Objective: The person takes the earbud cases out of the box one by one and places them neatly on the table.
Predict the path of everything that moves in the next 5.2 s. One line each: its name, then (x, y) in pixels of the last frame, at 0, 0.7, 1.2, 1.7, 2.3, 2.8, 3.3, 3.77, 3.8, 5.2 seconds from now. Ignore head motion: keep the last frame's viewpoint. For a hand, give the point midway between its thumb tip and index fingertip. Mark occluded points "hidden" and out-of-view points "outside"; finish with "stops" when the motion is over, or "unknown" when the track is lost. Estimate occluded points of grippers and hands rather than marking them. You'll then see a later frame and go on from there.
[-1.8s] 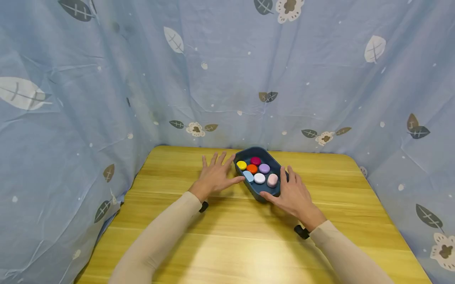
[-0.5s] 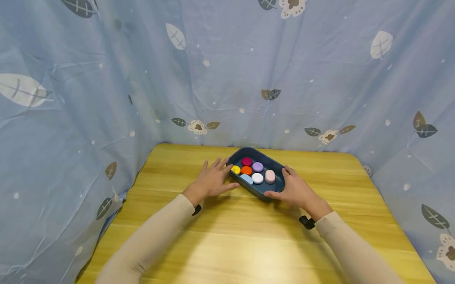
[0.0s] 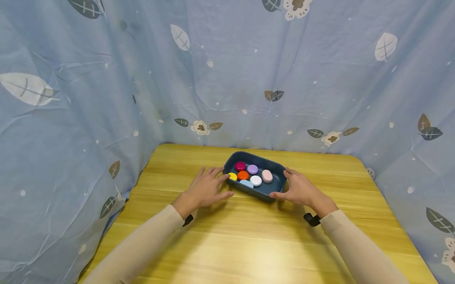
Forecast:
pink earbud case: (267, 176) (267, 176) (267, 176) (267, 176) (267, 176) (267, 176) (266, 175) (264, 177) (264, 176) (293, 163)
left hand: (230, 185) (232, 202) (232, 192) (235, 179) unknown
right hand: (275, 184) (279, 183) (279, 183) (276, 179) (265, 176) (260, 177) (259, 180) (257, 181) (257, 181) (288, 167)

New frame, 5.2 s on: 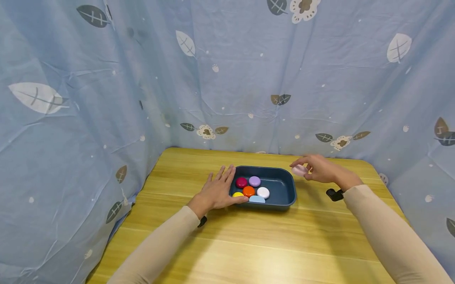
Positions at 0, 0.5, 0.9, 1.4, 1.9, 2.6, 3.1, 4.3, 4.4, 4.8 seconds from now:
pink earbud case: (300, 170) (305, 180) (305, 184) stops
white earbud case: (263, 192) (263, 192) (263, 192) (263, 192) (263, 192) (263, 192) (263, 193) (280, 175) (285, 174) (310, 173)
right hand: (295, 173) (302, 178) (304, 184) (298, 179) (283, 174) (260, 191) (259, 197) (276, 179) (281, 178) (306, 178)

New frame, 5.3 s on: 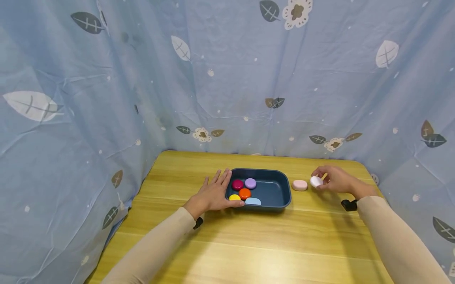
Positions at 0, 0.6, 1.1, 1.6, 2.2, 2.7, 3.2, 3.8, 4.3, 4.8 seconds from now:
light blue earbud case: (253, 201) (253, 201) (253, 201) (253, 201) (253, 201) (253, 201) (253, 201) (252, 200) (253, 194) (262, 184)
right hand: (312, 184) (313, 188) (311, 180) (295, 169) (264, 179) (254, 194) (249, 204) (249, 205) (251, 196) (260, 186)

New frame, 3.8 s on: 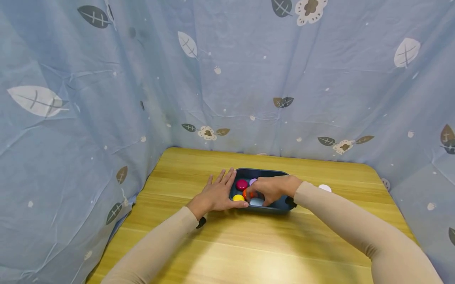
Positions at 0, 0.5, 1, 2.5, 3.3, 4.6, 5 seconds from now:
light blue earbud case: (257, 202) (258, 195) (268, 186) (345, 187) (346, 193) hidden (346, 192)
right hand: (254, 207) (256, 198) (265, 187) (340, 189) (341, 193) (287, 178) (263, 182)

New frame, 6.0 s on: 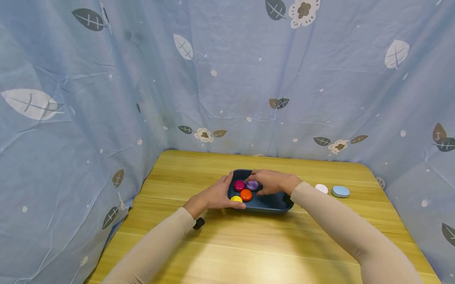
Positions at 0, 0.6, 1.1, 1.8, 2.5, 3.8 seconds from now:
lavender earbud case: (252, 185) (254, 187) (255, 186) (274, 178) (305, 187) (307, 201)
right hand: (249, 190) (251, 192) (251, 189) (271, 181) (302, 190) (302, 201)

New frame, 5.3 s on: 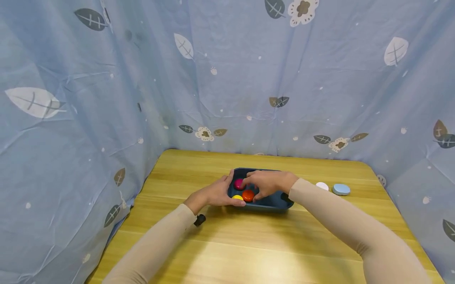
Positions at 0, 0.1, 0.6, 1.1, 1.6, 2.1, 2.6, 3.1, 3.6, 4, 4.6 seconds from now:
orange earbud case: (247, 196) (247, 196) (248, 195) (247, 192) (253, 186) (268, 182) (288, 181) (311, 186) (324, 195) (327, 200) (328, 201)
right hand: (245, 196) (244, 198) (245, 199) (244, 195) (250, 190) (265, 186) (285, 184) (308, 189) (319, 198) (323, 203) (324, 204)

